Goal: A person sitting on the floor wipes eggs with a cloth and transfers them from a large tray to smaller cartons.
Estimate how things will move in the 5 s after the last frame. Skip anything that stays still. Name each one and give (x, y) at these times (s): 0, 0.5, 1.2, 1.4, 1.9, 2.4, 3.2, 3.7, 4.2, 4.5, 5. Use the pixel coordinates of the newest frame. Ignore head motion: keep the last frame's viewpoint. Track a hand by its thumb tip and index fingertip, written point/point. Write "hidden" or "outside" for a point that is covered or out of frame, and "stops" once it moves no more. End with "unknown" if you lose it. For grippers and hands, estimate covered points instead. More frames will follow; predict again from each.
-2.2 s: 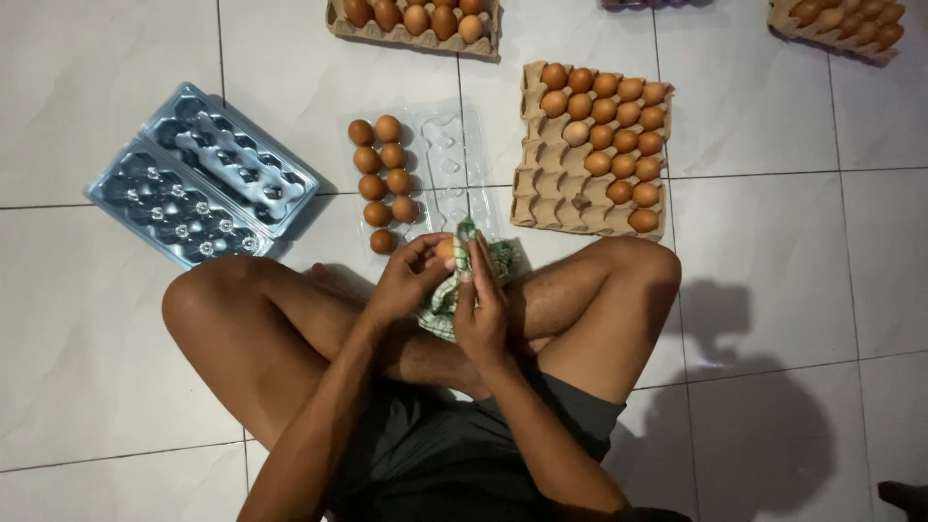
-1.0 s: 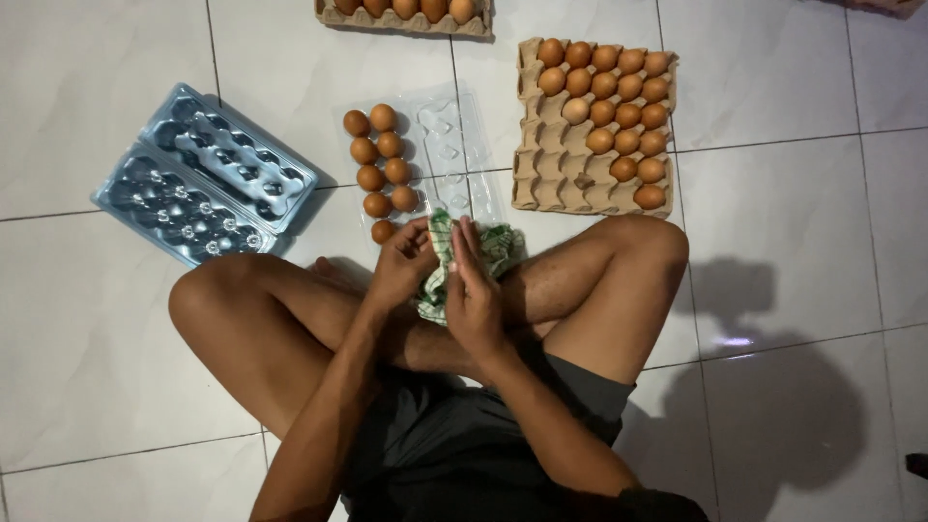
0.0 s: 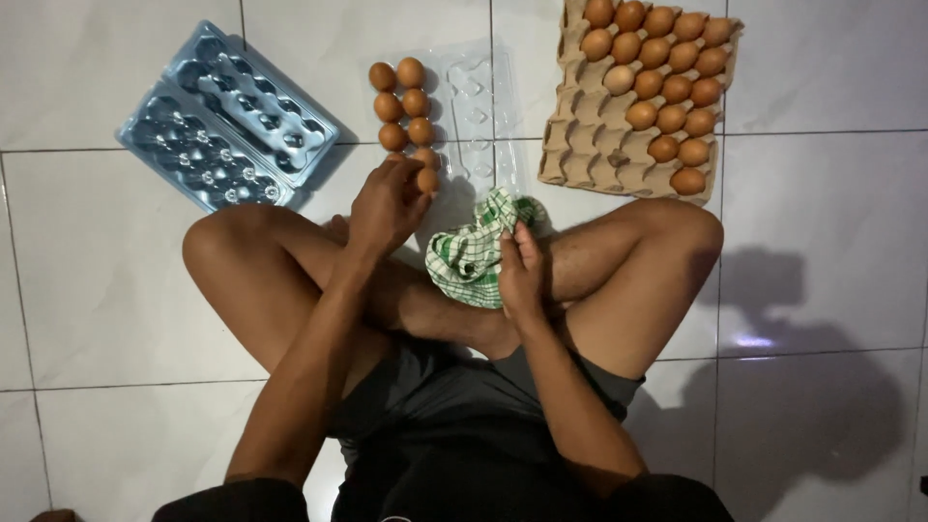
green and white checked cloth: (477, 251) (476, 249) (473, 249) (474, 248) (473, 250) (475, 249) (528, 247) (567, 234) (556, 246) (657, 207) (681, 199)
left hand: (429, 199)/(420, 166) (430, 205)/(427, 176) (431, 192)/(427, 175) (429, 197)/(426, 174) (431, 185)/(424, 178) (437, 195)/(431, 181) (411, 174)/(376, 152) (395, 159)/(365, 158) (382, 153)/(387, 158) stops
right hand: (502, 232)/(511, 215) (498, 228)/(510, 212) (496, 231)/(508, 216) (495, 231)/(506, 215) (498, 233)/(509, 217) (493, 230)/(506, 216) (585, 202)/(583, 195) (595, 192)/(598, 191) (561, 194)/(567, 182) (719, 167)/(720, 165) (726, 209)/(721, 202)

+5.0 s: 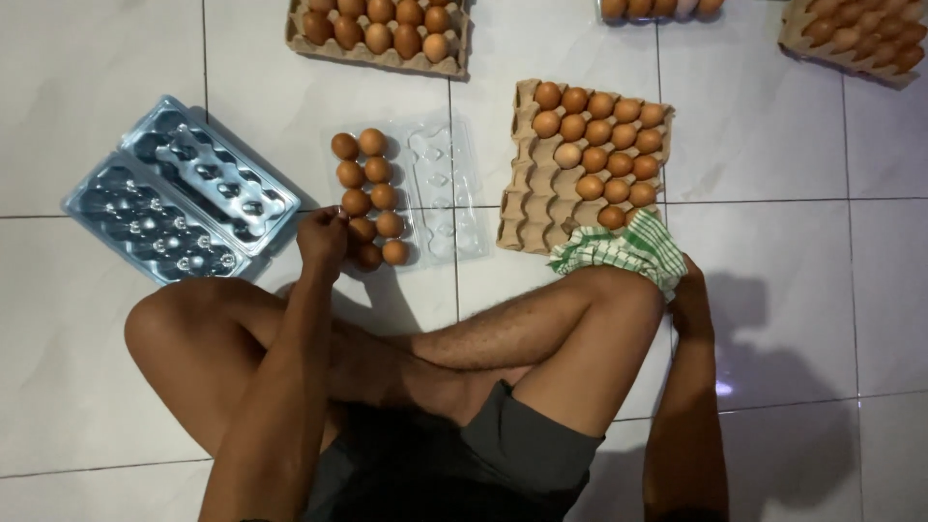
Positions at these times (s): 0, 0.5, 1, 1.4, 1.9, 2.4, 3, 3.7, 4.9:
brown egg: (394, 252) (394, 252) (411, 226) (420, 210) (436, 205) (456, 183) (454, 129) (453, 122) (437, 19)
green and white checked cloth: (626, 252) (624, 261) (615, 260) (616, 264) (631, 262) (661, 284) (659, 279) (662, 291) (671, 302)
clear plastic carton with eggs: (403, 193) (406, 195) (425, 170) (434, 156) (450, 148) (463, 130) (476, 84) (483, 86) (487, 38)
left hand: (346, 214)/(345, 212) (348, 211)/(347, 205) (367, 185)/(367, 181) (376, 171)/(378, 166) (390, 168)/(392, 165) (403, 149)/(405, 145) (407, 95)/(415, 81) (404, 105)/(408, 104) (435, 111)/(421, 112)
right hand: (666, 261)/(662, 255) (635, 288)/(677, 268) (655, 284)/(646, 287) (669, 295)/(657, 292) (673, 295)/(663, 293) (679, 308)/(671, 303) (676, 291)/(673, 286) (677, 331)/(679, 323) (688, 345)/(695, 334)

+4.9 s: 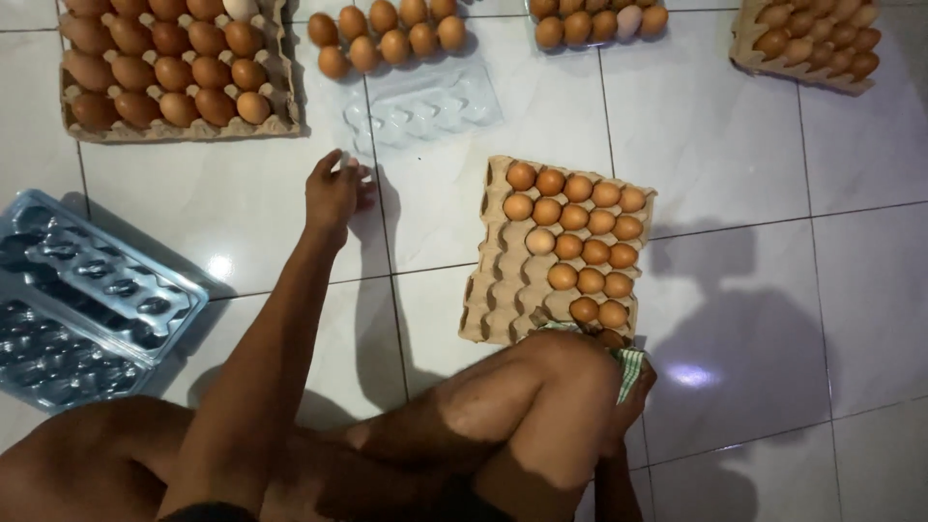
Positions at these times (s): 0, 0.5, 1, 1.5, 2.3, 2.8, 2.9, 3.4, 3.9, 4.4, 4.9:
brown egg: (334, 62) (357, 33) (361, 39) (361, 39) hidden hidden hidden hidden hidden hidden hidden
green and white checked cloth: (625, 364) (628, 364) (627, 367) (631, 365) (608, 333) (558, 328) stops
clear plastic carton with eggs: (403, 73) (425, 56) (408, 56) stops
empty clear plastic egg carton: (75, 304) (75, 304) (75, 304) (75, 304) (75, 304) (10, 286) (9, 288) (10, 285) outside (121, 244) (251, 241)
left hand: (351, 159)/(337, 155) (354, 122)/(354, 123) (366, 125)/(367, 127) (387, 312)/(393, 307) (180, 280)/(168, 277) (173, 266)/(175, 272) (173, 267)/(174, 273) (164, 260)/(158, 257) (98, 264)/(90, 250) (232, 272)/(233, 276) (319, 300)/(317, 307)
right hand: (646, 386)/(653, 372) (635, 367)/(645, 353) (628, 368)/(640, 353) (622, 376)/(632, 365) (619, 344)/(620, 324) (414, 349)/(417, 331) (411, 342)/(416, 324) (449, 313)/(444, 301) (441, 313)/(444, 295) (434, 313)/(437, 301) (424, 315)/(436, 297)

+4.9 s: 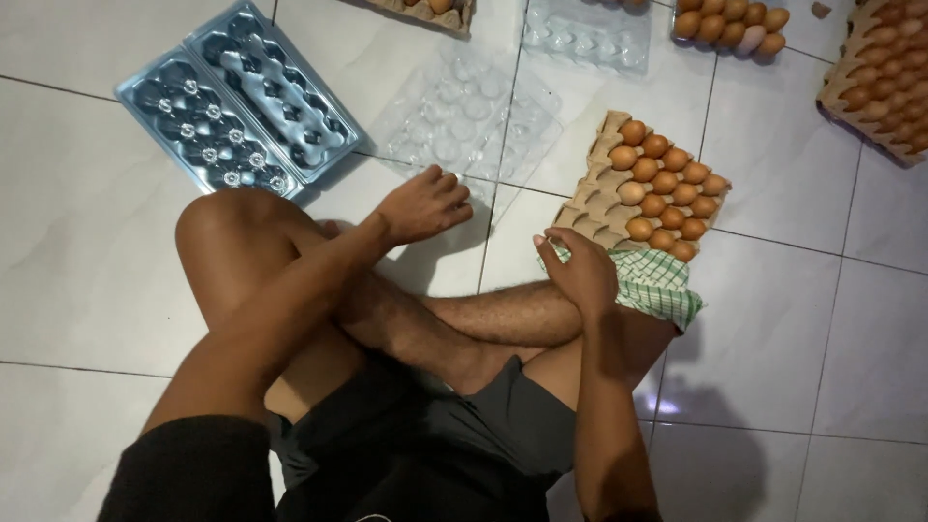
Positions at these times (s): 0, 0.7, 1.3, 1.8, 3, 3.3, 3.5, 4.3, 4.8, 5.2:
green and white checked cloth: (651, 286) (651, 286) (651, 286) (651, 286) (651, 286) (651, 286) (651, 286) (651, 286) (542, 261) (541, 252)
empty clear plastic egg carton: (464, 123) (477, 135) (485, 142) (499, 158) (501, 173) stops
pale brown egg: (631, 191) (631, 191) (631, 191) (631, 191) (631, 191) (641, 197) (641, 198) (564, 226) (486, 266) (485, 263)
left hand: (461, 204)/(459, 208) (477, 231)/(482, 224) (401, 159)/(395, 131) (421, 192)/(421, 165) (417, 201)/(412, 172) (411, 206)/(409, 178) (411, 207)/(410, 180) (535, 225)/(545, 219) (474, 249)/(490, 243) (462, 245)/(476, 243)
right hand: (541, 243)/(549, 236) (540, 246)/(549, 239) (543, 248)/(552, 242) (544, 247)/(553, 241) (626, 206)/(641, 201) (628, 203)/(642, 204) (627, 202)/(639, 205) (539, 246)/(560, 220) (506, 293)/(527, 254) (477, 271)/(485, 231)

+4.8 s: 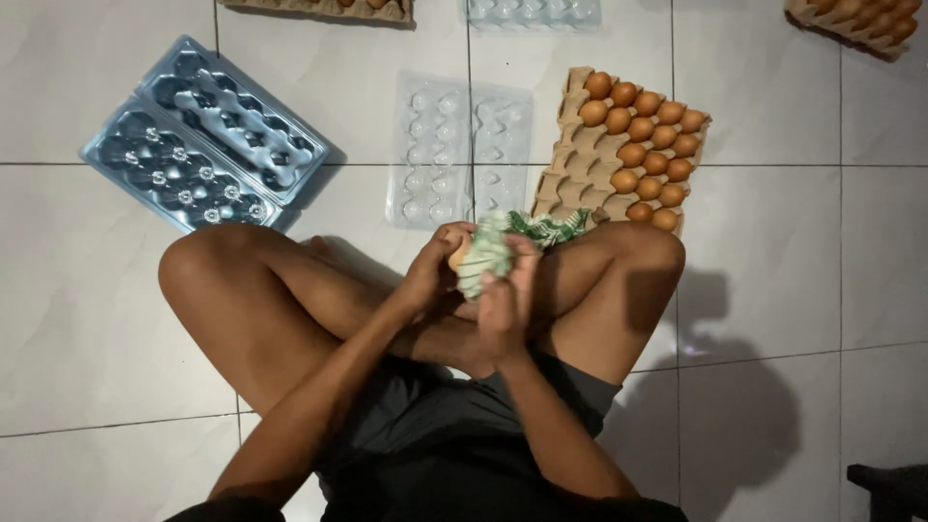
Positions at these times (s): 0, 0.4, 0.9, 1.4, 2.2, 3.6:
green and white checked cloth: (508, 244) (506, 233) (535, 245) (547, 245) (544, 245) (569, 227)
pale brown egg: (460, 257) (460, 253) (460, 249) (460, 246) (461, 232) hidden
left hand: (454, 238)/(470, 227) (442, 235)/(458, 229) (439, 230)/(450, 220) (432, 231)/(457, 230) (439, 234)/(455, 214) (439, 239)/(462, 226)
right hand: (488, 278)/(501, 235) (455, 262)/(455, 220) (444, 284)/(458, 242) (471, 256)/(477, 219) (456, 278)/(469, 237) (466, 260)/(479, 227)

